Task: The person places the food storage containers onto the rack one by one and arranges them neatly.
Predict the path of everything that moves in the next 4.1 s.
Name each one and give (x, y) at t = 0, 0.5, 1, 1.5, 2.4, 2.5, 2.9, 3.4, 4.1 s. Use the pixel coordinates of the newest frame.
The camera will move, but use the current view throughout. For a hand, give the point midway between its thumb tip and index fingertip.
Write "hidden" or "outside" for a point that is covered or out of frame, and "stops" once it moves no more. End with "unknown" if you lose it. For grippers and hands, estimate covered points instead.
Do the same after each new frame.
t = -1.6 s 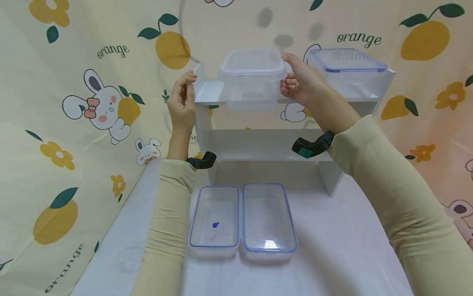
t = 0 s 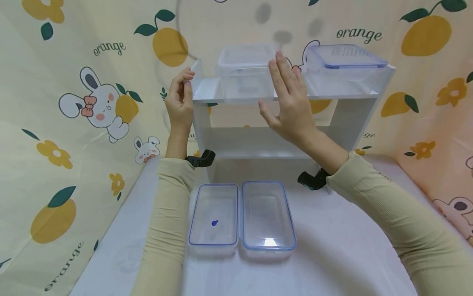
right hand: (270, 82) (276, 107) (288, 138) (292, 163) (294, 193) (295, 196) (295, 207) (290, 216) (290, 217)

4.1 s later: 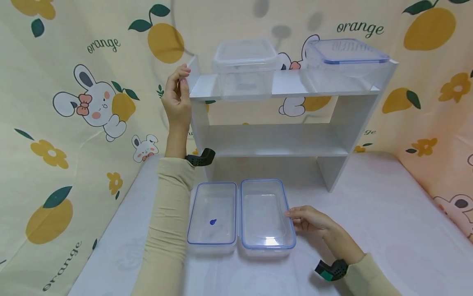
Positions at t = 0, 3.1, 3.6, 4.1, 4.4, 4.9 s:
clear container with plain blue-rimmed lid: (267, 218) hidden hidden hidden (285, 160) (281, 152)

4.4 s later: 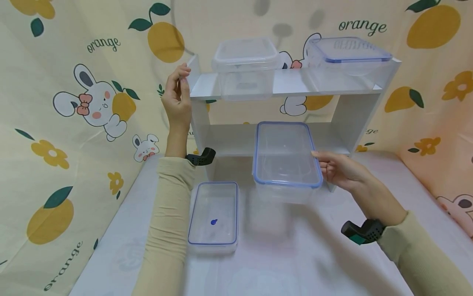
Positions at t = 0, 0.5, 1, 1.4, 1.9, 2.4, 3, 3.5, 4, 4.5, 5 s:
clear container with plain blue-rimmed lid: (286, 160) (283, 152) (283, 141) (283, 141) (283, 141) (283, 141) (283, 140) (287, 135) (292, 132) (295, 132) (316, 130)
right hand: (316, 155) (312, 145) (312, 136) (318, 143) (321, 154) (300, 164) (269, 169) (280, 158) (290, 154) (300, 152) (319, 150)

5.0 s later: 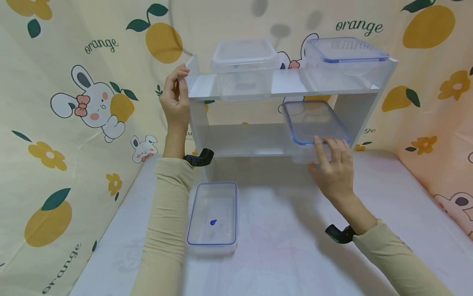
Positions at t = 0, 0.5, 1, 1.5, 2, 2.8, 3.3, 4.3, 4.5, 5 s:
clear blue-rimmed container with blue valve on lid: (214, 218) (214, 218) (214, 218) (214, 218) (214, 218) (214, 218) (214, 217) (222, 213) (225, 212) (232, 210)
right hand: (318, 150) (318, 152) (313, 158) (301, 171) (272, 196) (244, 213) (239, 218) (246, 213) (249, 211) (256, 209)

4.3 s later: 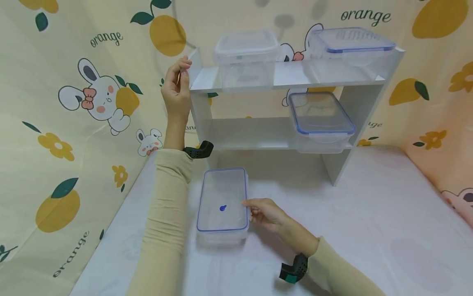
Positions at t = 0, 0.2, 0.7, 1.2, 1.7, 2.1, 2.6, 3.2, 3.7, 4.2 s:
clear blue-rimmed container with blue valve on lid: (223, 204) (226, 204) (233, 201) (242, 191) (249, 175) (253, 165) (253, 156) (248, 151) (245, 144) (243, 135)
right hand: (248, 205) (251, 204) (258, 201) (268, 193) (276, 177) (281, 165) (281, 155) (276, 148) (273, 140) (273, 134)

